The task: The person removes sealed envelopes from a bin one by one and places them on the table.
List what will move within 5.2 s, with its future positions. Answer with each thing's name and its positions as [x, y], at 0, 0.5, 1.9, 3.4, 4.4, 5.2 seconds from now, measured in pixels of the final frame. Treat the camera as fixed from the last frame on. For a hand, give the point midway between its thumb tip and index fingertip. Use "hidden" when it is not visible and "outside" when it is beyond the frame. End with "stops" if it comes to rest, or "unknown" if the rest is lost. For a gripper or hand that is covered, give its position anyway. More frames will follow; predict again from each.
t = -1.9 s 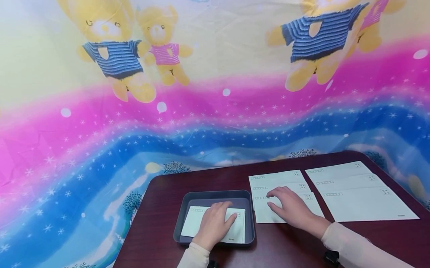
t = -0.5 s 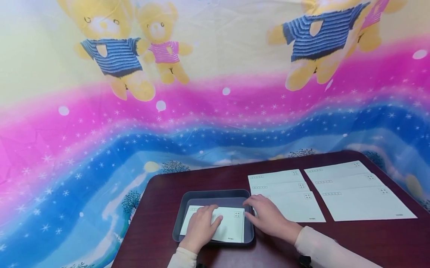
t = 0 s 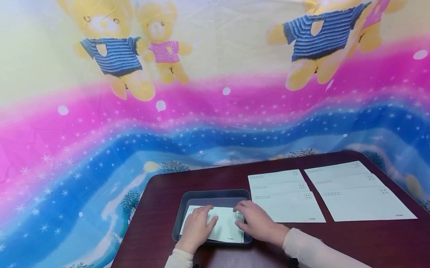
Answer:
pale green envelope: [213, 224] [214, 224] [215, 222] [217, 208] [226, 199] [235, 197]
right hand: [237, 218] [232, 224] [231, 222] [231, 198] [244, 189] [253, 188]

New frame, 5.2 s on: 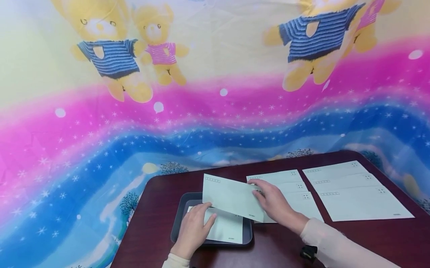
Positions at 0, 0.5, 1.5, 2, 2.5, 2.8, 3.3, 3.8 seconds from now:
pale green envelope: [232, 197] [242, 196] [260, 197] [275, 194] [287, 200] [295, 207] [304, 217] [311, 217]
left hand: [216, 210] [219, 211] [227, 211] [232, 212] [235, 212] [235, 213] [236, 214] [239, 213]
right hand: [251, 188] [262, 186] [283, 187] [298, 185] [312, 191] [319, 195] [324, 201] [331, 202]

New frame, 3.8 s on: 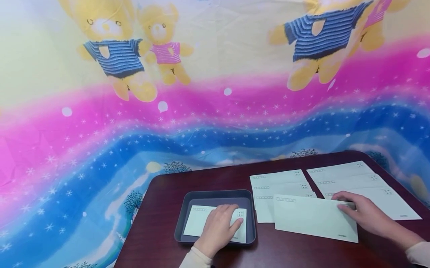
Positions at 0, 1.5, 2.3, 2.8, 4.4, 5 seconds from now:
pale green envelope: [315, 217] [335, 219] [353, 217] [366, 217] [376, 217] [377, 218]
left hand: [242, 213] [263, 218] [271, 224] [275, 226] [285, 234] [283, 232]
right hand: [336, 203] [354, 202] [372, 200] [384, 198] [400, 198] [392, 194]

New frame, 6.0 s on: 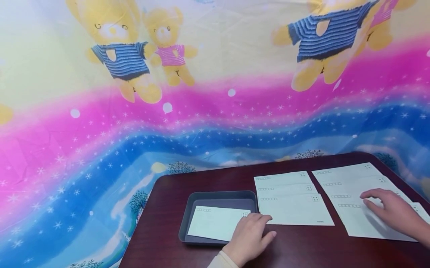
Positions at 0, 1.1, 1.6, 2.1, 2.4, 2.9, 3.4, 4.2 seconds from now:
left hand: [276, 226] [263, 222] [256, 221] [247, 221] [243, 221] [235, 223] [226, 224] [212, 226]
right hand: [364, 202] [335, 205] [325, 208] [313, 213] [306, 216] [294, 223] [282, 222] [260, 219]

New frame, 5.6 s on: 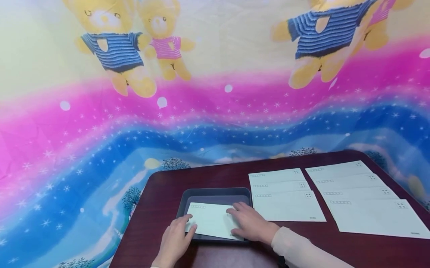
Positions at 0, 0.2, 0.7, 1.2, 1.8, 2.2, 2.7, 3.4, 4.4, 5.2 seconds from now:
pale green envelope: [215, 221] [215, 221] [215, 221] [215, 218] [215, 217] [215, 214] [214, 208] [219, 201] [235, 196] [251, 198]
left hand: [196, 222] [196, 222] [197, 222] [196, 223] [196, 222] [196, 220] [197, 218] [198, 216] [204, 216] [210, 215]
right hand: [231, 222] [230, 222] [229, 219] [232, 207] [232, 204] [231, 201] [231, 196] [238, 191] [258, 186] [273, 188]

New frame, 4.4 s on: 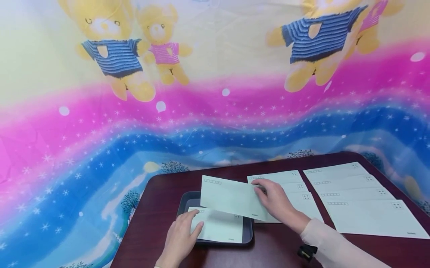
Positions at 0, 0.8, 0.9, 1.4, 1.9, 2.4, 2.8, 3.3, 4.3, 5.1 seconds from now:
pale green envelope: [233, 197] [249, 199] [251, 199] [260, 201] [270, 204] [278, 207] [283, 209] [293, 210] [299, 221] [296, 217]
left hand: [203, 218] [208, 217] [209, 218] [214, 219] [219, 221] [224, 220] [228, 221] [234, 222] [244, 226] [249, 225]
right hand: [255, 187] [271, 189] [273, 189] [283, 190] [293, 193] [302, 194] [307, 195] [316, 197] [319, 205] [311, 201]

